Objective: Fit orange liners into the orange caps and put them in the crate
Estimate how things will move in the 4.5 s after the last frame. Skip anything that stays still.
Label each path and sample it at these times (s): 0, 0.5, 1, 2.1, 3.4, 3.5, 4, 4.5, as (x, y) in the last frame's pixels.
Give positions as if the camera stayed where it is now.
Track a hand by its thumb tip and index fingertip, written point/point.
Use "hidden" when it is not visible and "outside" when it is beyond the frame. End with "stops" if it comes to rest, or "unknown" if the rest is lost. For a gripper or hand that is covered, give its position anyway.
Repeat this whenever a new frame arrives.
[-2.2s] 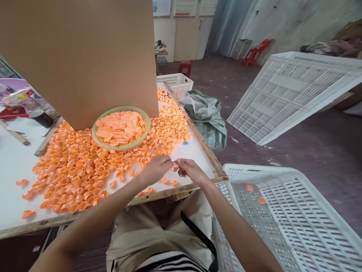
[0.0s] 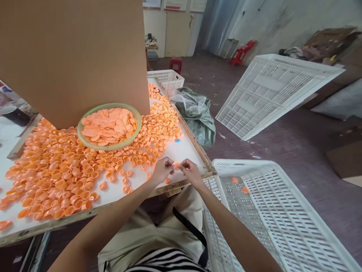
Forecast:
orange liner disc: (176, 164) (201, 173) (234, 185) stops
orange liner disc: hidden hidden hidden (177, 171) (176, 162) (175, 162) (222, 168) (264, 229)
orange cap: hidden hidden hidden (170, 176) (174, 173) (174, 173) (222, 169) hidden
left hand: (176, 167)/(174, 166) (125, 139)/(128, 137) (120, 140)/(117, 143) (170, 177)/(168, 178) (177, 174)/(173, 170) (178, 173)/(172, 170) (152, 154)/(153, 152) (120, 132)/(119, 131)
right hand: (176, 165)/(180, 168) (236, 176)/(238, 176) (184, 166)/(183, 167) (176, 171)/(178, 172) (174, 173)/(179, 172) (173, 172)/(178, 172) (223, 168)/(226, 170) (207, 174)/(205, 172)

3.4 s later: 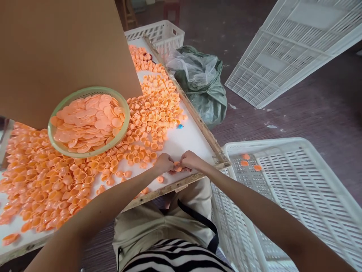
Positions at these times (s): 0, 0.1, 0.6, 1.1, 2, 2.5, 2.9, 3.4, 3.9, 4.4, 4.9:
orange liner disc: (177, 165) (176, 167) (249, 184) outside outside outside outside hidden hidden hidden hidden
orange cap: (177, 168) (177, 169) (239, 165) hidden hidden hidden hidden hidden hidden hidden hidden
orange liner disc: hidden hidden hidden hidden (167, 178) (172, 174) (172, 167) (172, 168) (172, 168) (189, 162) hidden
orange cap: hidden hidden hidden hidden (161, 194) (167, 176) (173, 172) (173, 171) (173, 171) (189, 166) hidden
left hand: (181, 169)/(175, 166) (182, 169)/(175, 166) (144, 159)/(146, 155) (99, 131)/(98, 128) (167, 179)/(164, 178) (165, 176)/(167, 176) (174, 170)/(172, 171) (174, 169)/(170, 167) (174, 170)/(169, 166) (163, 173)/(161, 165) (82, 134)/(86, 135)
right hand: (177, 168)/(182, 168) (175, 167)/(182, 168) (242, 165)/(244, 164) (219, 174)/(216, 169) (174, 178)/(172, 173) (173, 173)/(175, 173) (174, 167)/(175, 168) (172, 168)/(176, 168) (169, 169)/(176, 172) (194, 161)/(197, 166) unknown

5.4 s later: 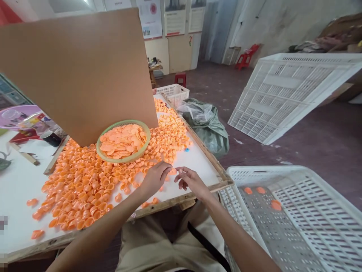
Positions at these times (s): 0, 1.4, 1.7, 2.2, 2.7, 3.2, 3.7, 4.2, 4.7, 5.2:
orange liner disc: (173, 171) (181, 178) (180, 177) (185, 178) hidden hidden hidden hidden hidden hidden
orange liner disc: hidden hidden hidden hidden hidden (167, 166) (174, 184) (173, 182) stops
orange cap: hidden hidden hidden hidden hidden hidden (163, 186) (173, 186) stops
left hand: (168, 167)/(171, 169) (182, 180)/(178, 176) (182, 180)/(178, 176) (180, 184)/(179, 180) (132, 149)/(131, 148) (163, 164)/(162, 165) (163, 189)/(164, 185) (174, 183)/(172, 184) (177, 181)/(171, 181) (173, 184)/(171, 180)
right hand: (179, 170)/(175, 174) (182, 178)/(183, 176) (178, 178)/(180, 177) (189, 175)/(189, 176) (239, 176)/(239, 175) (182, 175)/(180, 174) (176, 184)/(176, 184) (174, 182)/(176, 183) (173, 181)/(176, 181) (171, 182)/(176, 182)

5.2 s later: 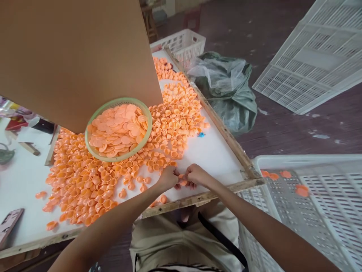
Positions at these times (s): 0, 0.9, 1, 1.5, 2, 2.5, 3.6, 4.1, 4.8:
orange liner disc: hidden hidden hidden (157, 167) (201, 185) (200, 182) (188, 179) (188, 178) (187, 176)
left hand: (183, 182)/(179, 178) (121, 146)/(120, 144) (123, 146)/(120, 145) (150, 169)/(149, 166) (175, 171)/(176, 166) (183, 178)/(186, 181) (185, 180)/(186, 178) (187, 179)/(187, 180) (188, 176)/(186, 178)

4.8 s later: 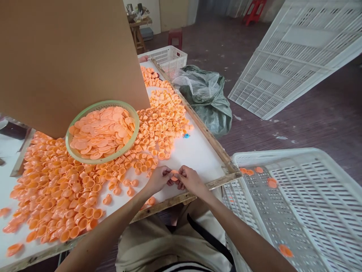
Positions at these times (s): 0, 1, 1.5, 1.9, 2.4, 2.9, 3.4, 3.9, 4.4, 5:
right hand: (175, 174)/(179, 175) (173, 175)/(178, 178) (173, 175)/(179, 179) (174, 173)/(179, 179) (173, 175)/(177, 181) (174, 175)/(176, 182) (173, 174)/(175, 183) (173, 173)/(175, 180) stops

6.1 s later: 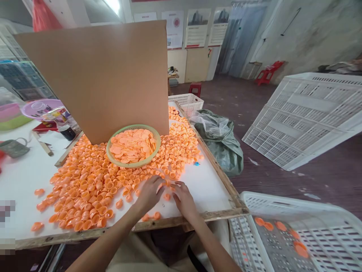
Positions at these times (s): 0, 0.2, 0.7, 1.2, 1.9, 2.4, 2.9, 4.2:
orange cap: (167, 196) (167, 196) (179, 189) (184, 192) (187, 197) stops
left hand: (163, 185)/(166, 183) (146, 158)/(148, 155) (149, 151)/(148, 148) (146, 146)/(146, 147) (180, 187)/(187, 188) (185, 196)/(185, 197) (184, 197)/(183, 194) (190, 198)/(183, 193)
right hand: (176, 193)/(171, 186) (178, 196)/(171, 189) (182, 194)/(178, 186) (189, 192)/(184, 188) (186, 181)/(185, 188) (184, 195)/(187, 197) (183, 192)/(187, 196) (182, 196)/(187, 196)

